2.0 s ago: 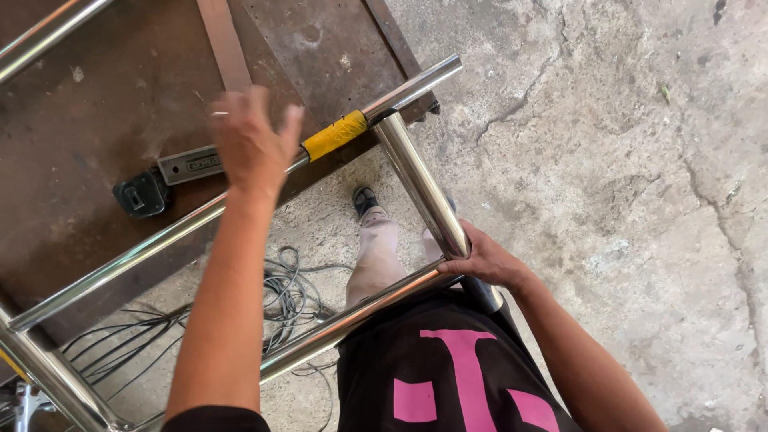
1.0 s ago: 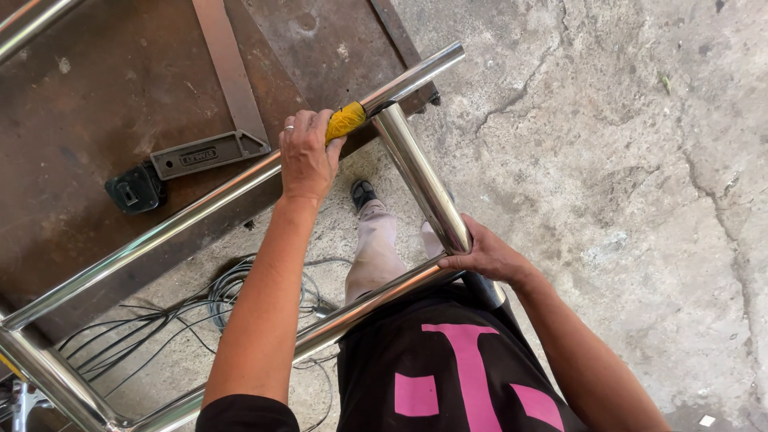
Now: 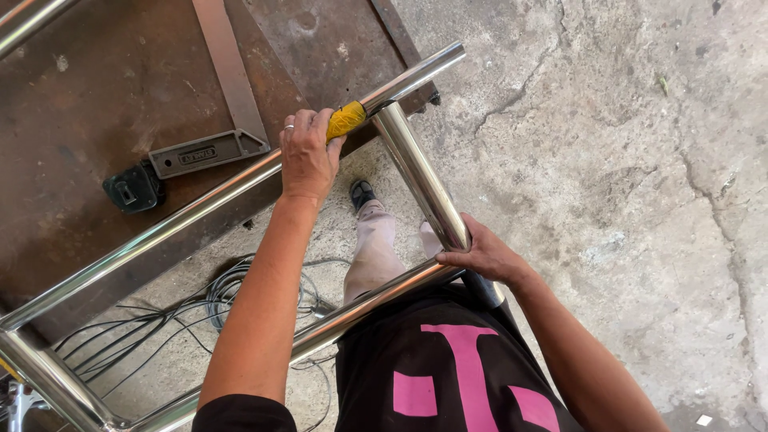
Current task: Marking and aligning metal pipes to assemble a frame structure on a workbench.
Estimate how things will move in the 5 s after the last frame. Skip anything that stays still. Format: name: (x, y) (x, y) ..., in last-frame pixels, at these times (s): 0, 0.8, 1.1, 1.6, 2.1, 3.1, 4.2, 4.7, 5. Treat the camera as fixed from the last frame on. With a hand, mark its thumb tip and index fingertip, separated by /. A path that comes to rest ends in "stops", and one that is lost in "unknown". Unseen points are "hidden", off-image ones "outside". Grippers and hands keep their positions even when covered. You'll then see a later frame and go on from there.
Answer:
metal try square: (240, 114) (240, 114) (240, 114) (240, 114) (240, 114) (240, 114) (240, 114) (242, 109) (256, 127)
yellow pipe wrap sleeve: (343, 120) (345, 120) (344, 119) (344, 121) (345, 119) (344, 123) (331, 134) stops
left hand: (343, 142)/(332, 113) (344, 142)/(333, 113) (344, 141)/(332, 113) (345, 142)/(333, 112) (345, 141)/(334, 110) (345, 142)/(333, 111) (296, 129)/(289, 96) (232, 165)/(212, 138) (269, 193)/(242, 157)
right hand: (430, 261)/(444, 235) (428, 259)/(443, 236) (427, 258)/(443, 236) (427, 256)/(444, 234) (428, 258)/(445, 236) (449, 219)/(445, 246) stops

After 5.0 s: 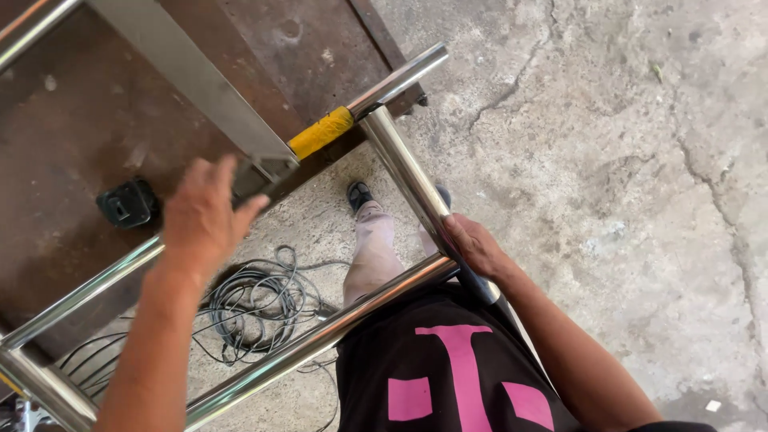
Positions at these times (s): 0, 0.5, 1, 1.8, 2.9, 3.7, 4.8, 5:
stainless steel tube frame: (150, 250) (150, 250) (150, 250) (150, 250) (150, 250) (182, 217) stops
metal try square: (240, 130) (397, 214) (395, 212) (392, 212) (228, 100) (238, 108) stops
left hand: (260, 197)/(232, 161) (397, 268)/(389, 254) (406, 270)/(398, 252) (405, 270)/(398, 250) (253, 138)/(239, 124) (311, 158)/(295, 128) stops

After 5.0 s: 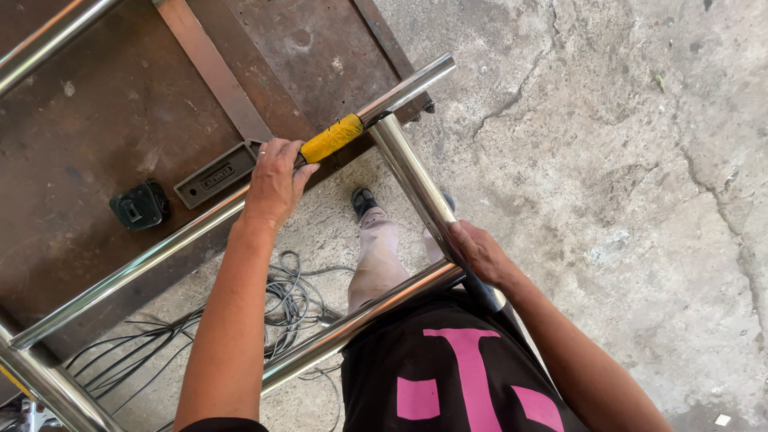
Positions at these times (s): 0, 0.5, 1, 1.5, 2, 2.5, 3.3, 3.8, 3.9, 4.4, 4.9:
stainless steel tube frame: (196, 228) (188, 228) (128, 353) outside outside outside hidden hidden hidden hidden hidden
short notched steel pipe: (432, 210) (435, 213) (469, 245) (533, 386) outside hidden hidden hidden hidden hidden hidden
yellow pipe wrap sleeve: (331, 139) (329, 136) (296, 151) (257, 287) outside hidden hidden hidden hidden hidden hidden
left hand: (315, 166)/(303, 146) (316, 166)/(297, 134) (270, 162)/(240, 134) (220, 224)/(195, 180) (100, 304)/outside outside unknown
right hand: (445, 223)/(446, 248) (447, 226)/(443, 249) (483, 280)/(479, 294) outside outside unknown

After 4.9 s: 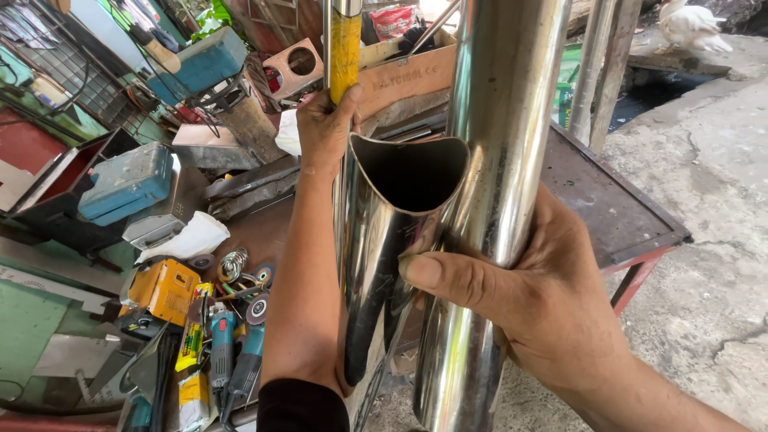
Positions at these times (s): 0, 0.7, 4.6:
stainless steel tube frame: (348, 204) (336, 206) (445, 292)
short notched steel pipe: (494, 192) (470, 193) (526, 288)
left hand: (357, 91)/(358, 102) (343, 91)/(343, 109) (227, 303)/(219, 302)
right hand: (419, 276)/(426, 203) (394, 274)/(408, 209) (571, 325)/(554, 294)

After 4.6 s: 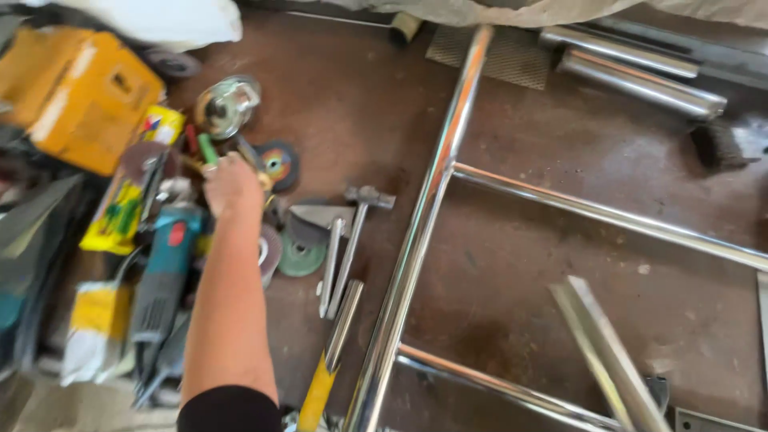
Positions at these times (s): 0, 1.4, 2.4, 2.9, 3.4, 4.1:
stainless steel tube frame: (528, 300) (528, 300) (528, 300) (528, 300) (427, 332) (517, 350)
short notched steel pipe: (612, 360) (540, 293) (542, 312) stops
green marker pen: (209, 151) (369, 130) outside outside outside outside
black marker cap: hidden (387, 181) outside outside outside outside
left hand: (240, 170)/(228, 157) (380, 148)/(378, 126) outside (742, 392)/(693, 383) outside outside
right hand: outside/(645, 398) (540, 328)/(570, 292) outside outside outside outside

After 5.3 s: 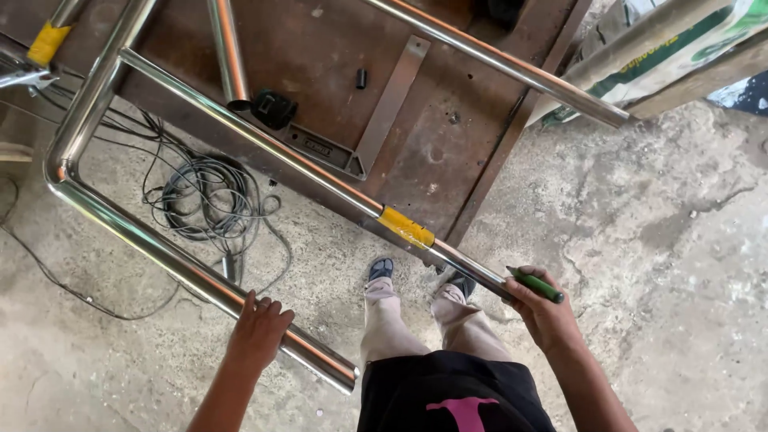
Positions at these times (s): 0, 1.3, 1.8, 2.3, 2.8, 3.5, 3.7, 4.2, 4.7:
stainless steel tube frame: (270, 146) (281, 177) (291, 184) (303, 203) (316, 193) (324, 192) (323, 193) (329, 194) (325, 187)
yellow pipe wrap sleeve: (406, 228) (427, 259) (447, 262) (461, 273) (482, 265) (493, 258) (492, 260) (494, 260) (476, 269)
green marker pen: (536, 286) (552, 314) (576, 314) (551, 270) (529, 257) (534, 250) (531, 252) (542, 255) (565, 281)
left hand: (271, 336)/(280, 325) (389, 264)/(400, 224) (417, 277)/(416, 232) (447, 284)/(455, 254) (441, 283)/(454, 263) (449, 279)/(459, 261) (449, 279)/(458, 262) (452, 278)/(462, 258) (446, 269)/(452, 253)
right hand: (513, 286)/(516, 273) (527, 311)/(538, 298) (554, 308)/(562, 295) (531, 263)/(528, 263) (514, 259)/(511, 264) (513, 252)/(516, 260) (514, 254)/(516, 261) (517, 260)/(519, 261) (528, 277)/(529, 269)

